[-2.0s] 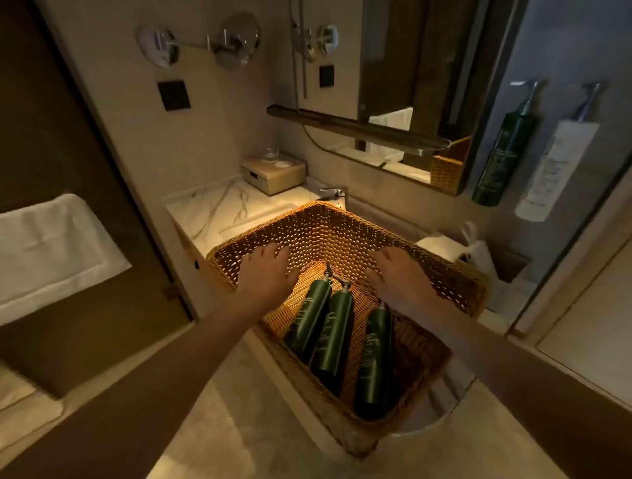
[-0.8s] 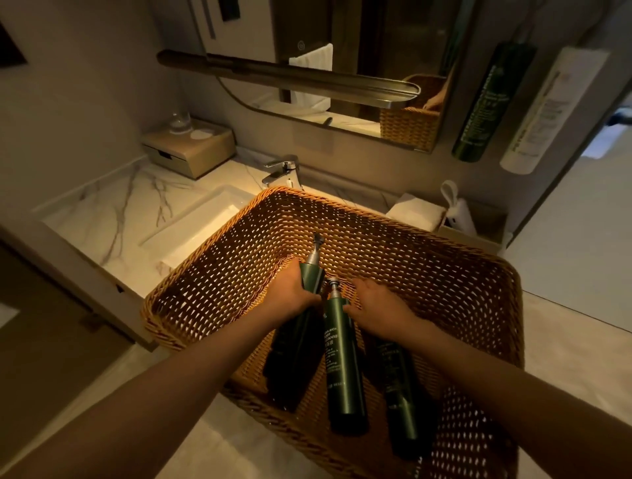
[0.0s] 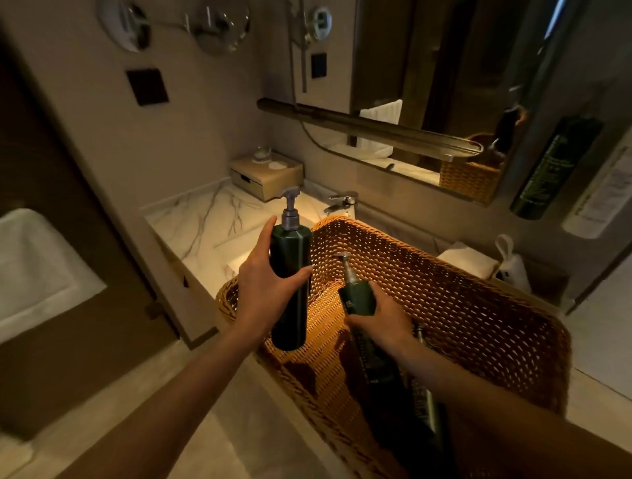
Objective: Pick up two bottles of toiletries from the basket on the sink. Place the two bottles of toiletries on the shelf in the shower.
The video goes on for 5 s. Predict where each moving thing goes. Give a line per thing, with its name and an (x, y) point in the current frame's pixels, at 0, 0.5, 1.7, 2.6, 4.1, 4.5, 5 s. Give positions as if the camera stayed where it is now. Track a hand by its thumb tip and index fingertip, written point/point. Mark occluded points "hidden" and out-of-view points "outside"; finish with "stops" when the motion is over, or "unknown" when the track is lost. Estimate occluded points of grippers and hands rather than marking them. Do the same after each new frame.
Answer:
dark green shampoo pump bottle: (289, 279) (152, 407) hidden hidden outside hidden hidden
dark green body cleanser pump bottle: (367, 328) (374, 372) hidden outside outside outside hidden
left hand: (314, 270)/(272, 213) (202, 322)/outside unknown
right hand: (342, 319)/(356, 286) (285, 293)/(308, 203) unknown

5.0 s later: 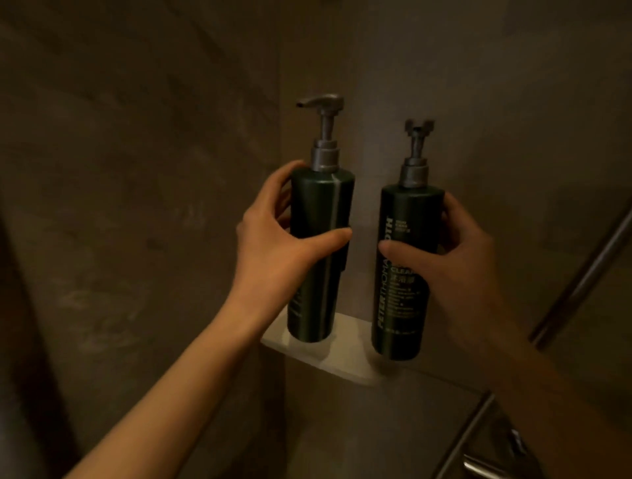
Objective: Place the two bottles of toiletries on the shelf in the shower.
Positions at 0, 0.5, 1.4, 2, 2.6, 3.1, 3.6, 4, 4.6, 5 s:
dark green shampoo pump bottle: (319, 243) (317, 275) (304, 270) (288, 258) (292, 272) hidden hidden hidden hidden hidden
dark green body cleanser pump bottle: (406, 263) (395, 267) (394, 274) (393, 274) (393, 280) hidden hidden hidden hidden hidden
left hand: (351, 233)/(309, 158) (344, 260)/(307, 206) (328, 314)/(293, 265) (310, 295)/(277, 256) outside/(253, 452) outside unknown
right hand: (384, 249)/(411, 190) (376, 250)/(407, 197) (375, 318)/(409, 271) (374, 316)/(408, 272) outside/(314, 444) outside outside outside outside outside

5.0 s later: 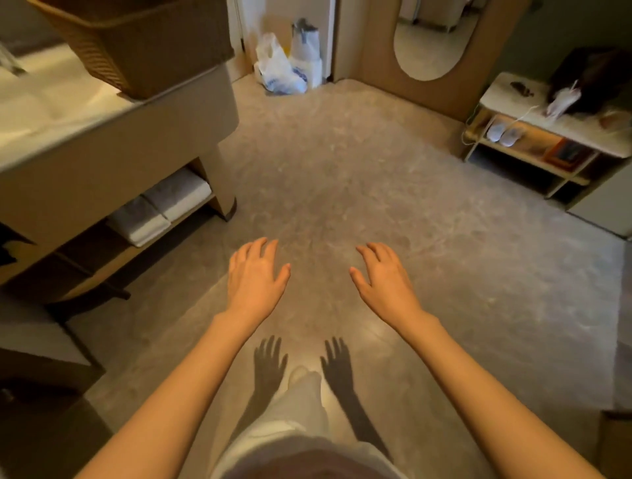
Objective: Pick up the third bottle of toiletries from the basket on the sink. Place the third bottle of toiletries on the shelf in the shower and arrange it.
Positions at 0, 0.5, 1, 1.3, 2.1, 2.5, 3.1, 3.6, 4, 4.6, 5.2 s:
dark green body cleanser pump bottle: hidden hidden hidden outside (186, 24) (188, 41) outside outside (227, 10) (257, 126) (233, 435)
left hand: (287, 263)/(273, 239) (296, 140)/(283, 129) (265, 34)/(250, 24) outside outside outside outside outside (273, 39)/(261, 49) (306, 130)/(293, 145) (323, 326)/(299, 349)
right hand: (354, 267)/(361, 246) (343, 141)/(345, 131) (307, 32)/(306, 29) outside (159, 11)/(155, 9) (169, 30)/(159, 32) outside outside outside (276, 58)/(240, 65) (248, 316)/(136, 472)

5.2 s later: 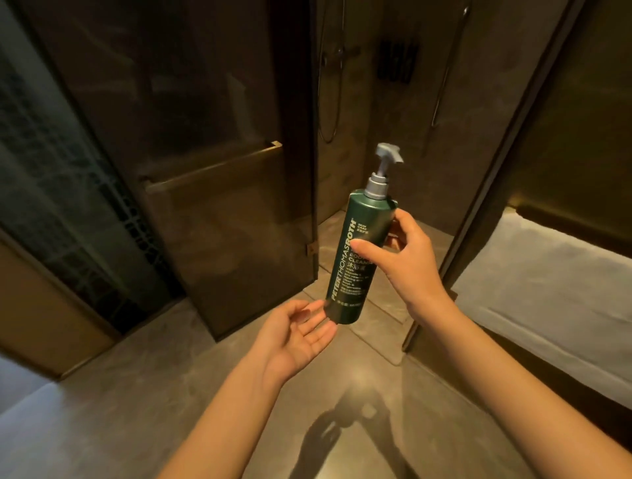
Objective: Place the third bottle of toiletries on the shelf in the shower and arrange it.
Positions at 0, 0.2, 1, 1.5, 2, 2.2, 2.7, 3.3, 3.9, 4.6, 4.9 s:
dark green body cleanser pump bottle: (357, 249) (336, 214) (360, 141) (374, 84) (349, 44) (332, 32) outside (290, 3) (283, 3) stops
left hand: (314, 306)/(330, 305) (305, 259)/(314, 260) (335, 160)/(343, 165) (355, 103)/(359, 109) (334, 68)/(338, 68) (322, 58)/(324, 57) (314, 24)/(304, 14) (298, 28)/(286, 16) (288, 24)/(282, 11) (280, 19)/(266, 8) (278, 23)/(262, 12)
right hand: (352, 240)/(374, 205) (329, 201)/(344, 176) (354, 123)/(365, 114) (373, 65)/(381, 59) (349, 28)/(353, 21) (335, 20)/(336, 10) outside (293, 7)/outside (290, 19)/(289, 3) (282, 16)/(287, 0) (282, 18)/(284, 3)

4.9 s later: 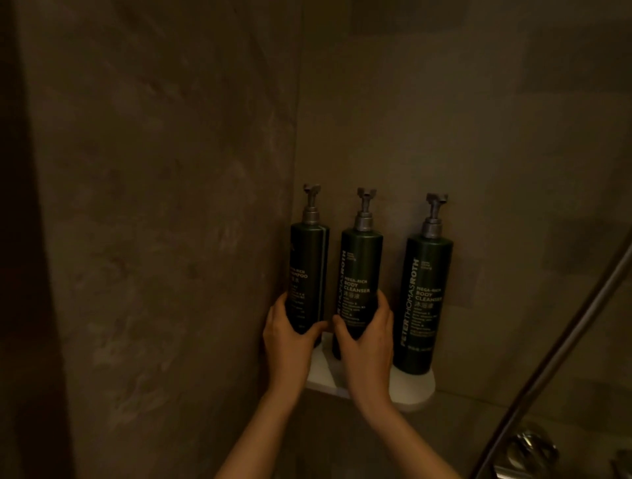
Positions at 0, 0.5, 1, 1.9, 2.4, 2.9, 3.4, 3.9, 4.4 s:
dark green body cleanser pump bottle: (422, 296) (422, 296) (422, 296) (422, 295) (416, 296) (406, 294) (406, 293) (406, 293) (416, 298)
dark green body cleanser pump bottle: (357, 286) (357, 285) (354, 284) (354, 286) (356, 285) (358, 285) (356, 284) (355, 285) (372, 295)
left hand: (328, 322)/(295, 288) (322, 318)/(290, 282) (319, 316)/(291, 284) (372, 332)/(336, 284) (368, 325)/(333, 287) (368, 327)/(334, 288) (366, 328)/(334, 289) (362, 334)/(333, 294) (345, 400)/(325, 362)
right hand: (335, 318)/(374, 287) (337, 320)/(374, 287) (336, 322)/(370, 288) (406, 318)/(446, 286) (393, 324)/(430, 297) (382, 325)/(416, 297) (383, 327)/(415, 299) (390, 339)/(423, 312) (463, 394)/(456, 393)

